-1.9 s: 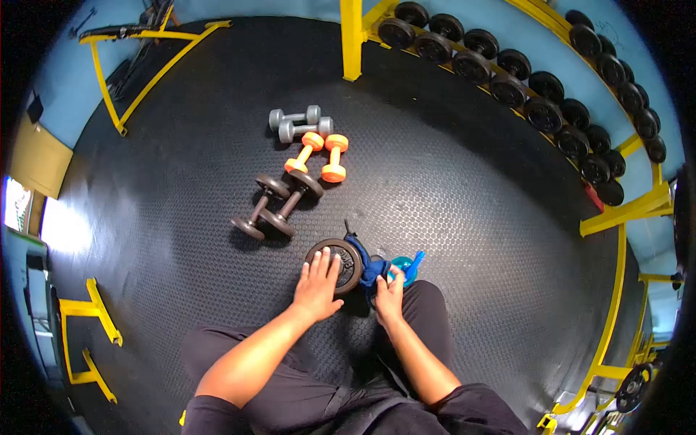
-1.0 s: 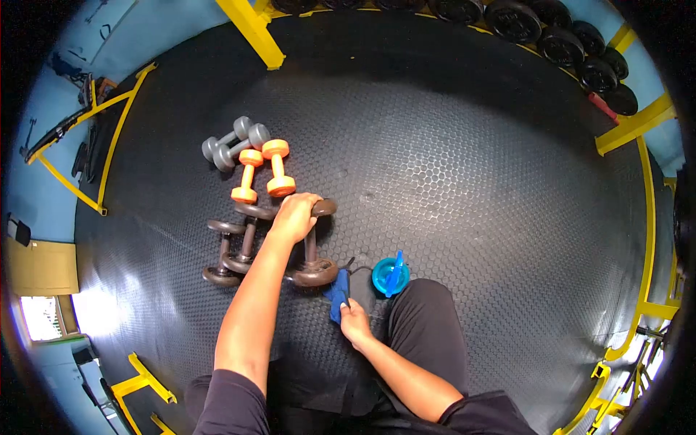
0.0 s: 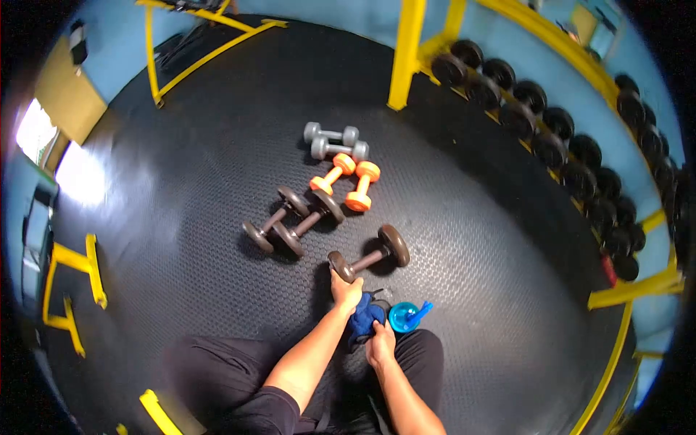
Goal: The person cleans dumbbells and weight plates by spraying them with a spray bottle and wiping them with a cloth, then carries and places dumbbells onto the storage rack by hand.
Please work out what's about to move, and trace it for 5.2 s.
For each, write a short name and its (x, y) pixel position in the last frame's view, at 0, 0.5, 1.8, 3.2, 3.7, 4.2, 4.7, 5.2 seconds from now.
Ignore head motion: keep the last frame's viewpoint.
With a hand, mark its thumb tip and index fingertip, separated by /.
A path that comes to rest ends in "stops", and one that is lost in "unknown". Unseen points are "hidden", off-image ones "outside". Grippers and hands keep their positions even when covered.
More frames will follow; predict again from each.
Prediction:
large dark brown plate dumbbell: (370, 258) (359, 293) (356, 276) (360, 277) (346, 279) (313, 288) (308, 294) (308, 294)
blue and gray cloth: (367, 314) (364, 320) (367, 305) (375, 273) (407, 299) (372, 297) (312, 331) (305, 310)
left hand: (358, 280)/(332, 263) (335, 303)/(322, 286) (322, 272)/(339, 272) (338, 260)/(345, 264) (309, 262)/(321, 265) (269, 272)/(280, 269) (265, 293)/(282, 291) (263, 293)/(272, 290)
right hand: (374, 321)/(373, 311) (387, 319)/(387, 311) (373, 293)/(371, 295) (379, 297)/(379, 286) (428, 291)/(425, 289) (381, 295)/(367, 295) (287, 328)/(286, 317) (262, 275)/(274, 280)

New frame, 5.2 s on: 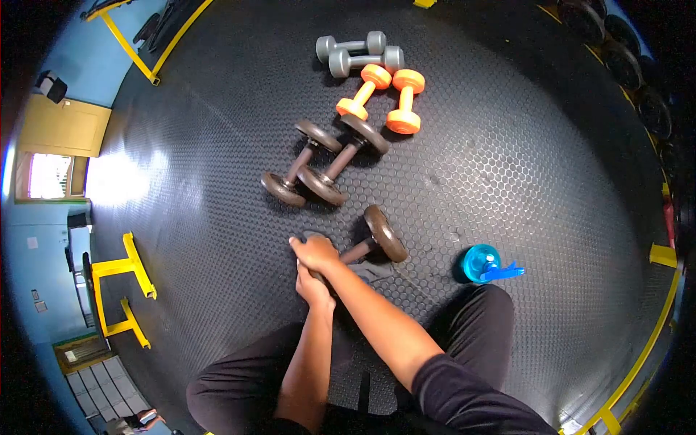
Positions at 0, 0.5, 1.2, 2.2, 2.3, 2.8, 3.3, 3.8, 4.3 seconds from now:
large dark brown plate dumbbell: (355, 251) (350, 246) (346, 250) (339, 250) (340, 251) (349, 247) (348, 248) (334, 315) (365, 235)
blue and gray cloth: (353, 272) (364, 272) (359, 250) (422, 251) (416, 261) (360, 247) (348, 272) (311, 323) (280, 297)
left hand: (298, 261)/(311, 253) (293, 251)/(300, 248) (294, 258)/(299, 256) (292, 257)/(298, 255) (293, 258)/(298, 255) (295, 258)/(301, 255) (294, 258)/(300, 254) (325, 300)/(324, 287) (288, 290)/(261, 253)
right hand: (292, 241)/(311, 239) (338, 273)/(336, 268) (361, 260)/(356, 242) (399, 270)/(392, 254) (381, 270)/(383, 256) (335, 263)/(322, 245) (355, 299)/(342, 272) (325, 330)/(310, 300) (356, 228)/(350, 236)

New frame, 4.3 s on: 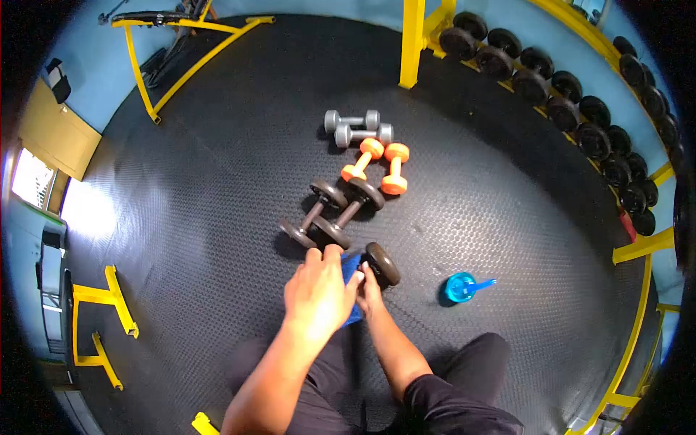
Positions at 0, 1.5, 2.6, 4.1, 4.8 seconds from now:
large dark brown plate dumbbell: (370, 271) hidden (607, 36) (601, 32) (601, 32)
blue and gray cloth: (350, 285) hidden (568, 10) hidden hidden

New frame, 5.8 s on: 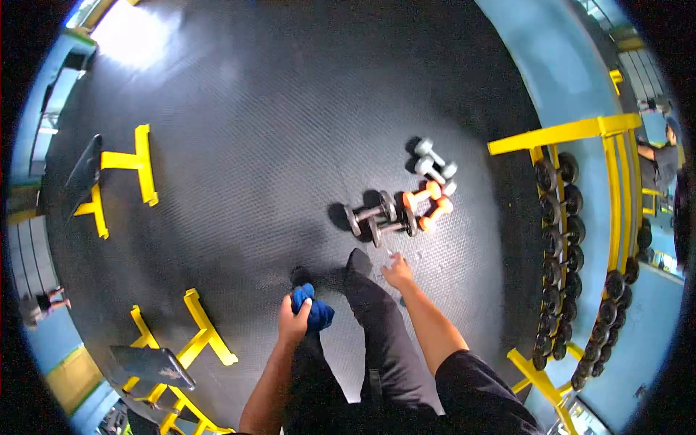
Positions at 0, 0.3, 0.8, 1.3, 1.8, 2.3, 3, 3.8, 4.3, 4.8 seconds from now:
dark 5 kg plate dumbbell: (393, 226) (393, 226) (392, 227) (392, 233) (381, 267) stops
blue and gray cloth: (312, 309) (320, 259) (352, 231) (356, 233) (361, 247) (399, 293) (449, 336) (451, 311) stops
blue spray bottle: (419, 306) (419, 306) (419, 306) (419, 306) (419, 306) (419, 306) (419, 310) (348, 294) (346, 290) (345, 288)
left hand: (310, 302)/(302, 297) (321, 251)/(316, 246) (363, 233)/(365, 221) (370, 227)/(368, 217) (376, 251)/(372, 240) (408, 276)/(410, 279) (415, 320)/(429, 311) (360, 295)/(369, 286) (357, 290)/(360, 283) (355, 289)/(361, 281)
right hand: (381, 269)/(393, 256) (368, 241)/(385, 232) (370, 231)/(380, 228) (369, 238)/(376, 236) (395, 271)/(391, 268) (401, 303)/(407, 288) (446, 337)/(451, 340) (453, 312)/(457, 312) stops

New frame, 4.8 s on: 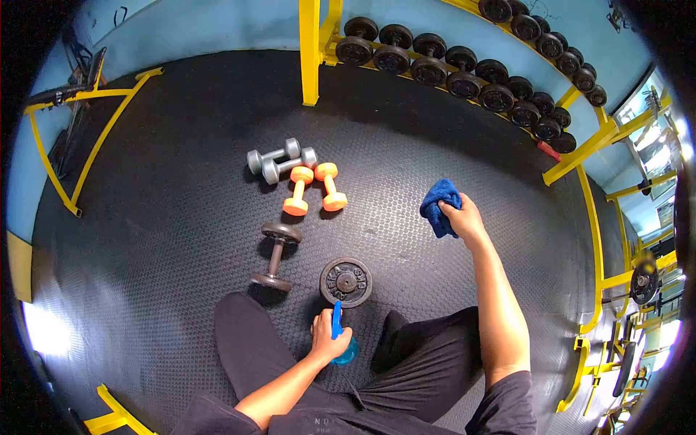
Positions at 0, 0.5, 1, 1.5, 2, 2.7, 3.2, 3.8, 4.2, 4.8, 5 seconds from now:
dark 5 kg plate dumbbell: (345, 283) (345, 283) (345, 283) (345, 283) (346, 284) (337, 280) (334, 279) (344, 284) (331, 281) (331, 281) (322, 283)
blue and gray cloth: (439, 208) (423, 207) (405, 237) (384, 261) (356, 294) (347, 287) (335, 263) (346, 313) (338, 253) (324, 251) (330, 252)
blue spray bottle: (343, 343) (307, 295) (310, 256) stops
left hand: (344, 330)/(336, 316) (312, 284)/(305, 266) (313, 259)/(308, 235) (314, 291)/(308, 272) (311, 277)/(329, 275) (298, 271)/(323, 265) (299, 270)/(326, 269) (297, 270)/(329, 276) (287, 264)/(315, 268) (284, 268)/(305, 273) (286, 270)/(303, 274)
right hand: (442, 203)/(448, 202) (419, 205)/(433, 195) (414, 231)/(418, 236) (400, 264)/(403, 261) (341, 306)/(356, 289) (315, 301)/(330, 280) (319, 272)/(340, 248) (366, 285)/(369, 288) (331, 260)/(330, 257) (332, 262)/(334, 252) (316, 295)/(312, 283)

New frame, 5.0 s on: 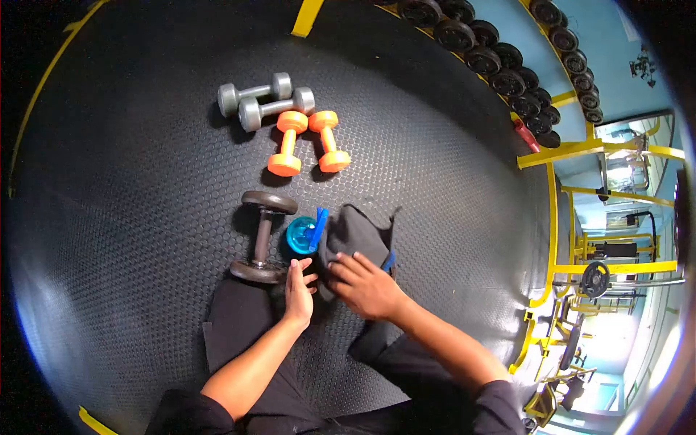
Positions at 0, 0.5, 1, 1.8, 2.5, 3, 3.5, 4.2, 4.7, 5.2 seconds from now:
dark 5 kg plate dumbbell: (341, 277) (359, 269) (376, 261) (390, 223) (398, 239) stops
blue and gray cloth: (359, 241) (368, 269) (425, 275) (420, 275) (417, 278) (414, 277) (425, 278) (547, 292) (531, 299) (477, 273)
blue spray bottle: (306, 235) (306, 235) (306, 235) (306, 235) (306, 235) (306, 235) (319, 245) (370, 316) (374, 315) (319, 254)
left hand: (293, 263)/(307, 261) (351, 308)/(357, 275) (365, 284)/(396, 263) (384, 266)/(392, 233) (408, 222)/(396, 224) (324, 270)/(305, 260) (331, 240)/(331, 213) (390, 308)/(387, 286) (391, 305)/(387, 290) (334, 252)/(320, 228)
right hand: (343, 298)/(335, 282) (415, 291)/(409, 282) (419, 288)/(420, 288) (406, 290)/(412, 286) (408, 291)/(408, 287) (409, 291)/(408, 288) (435, 285)/(428, 283) (579, 292)/(569, 278) (569, 296)/(556, 286) (491, 264)/(476, 263)

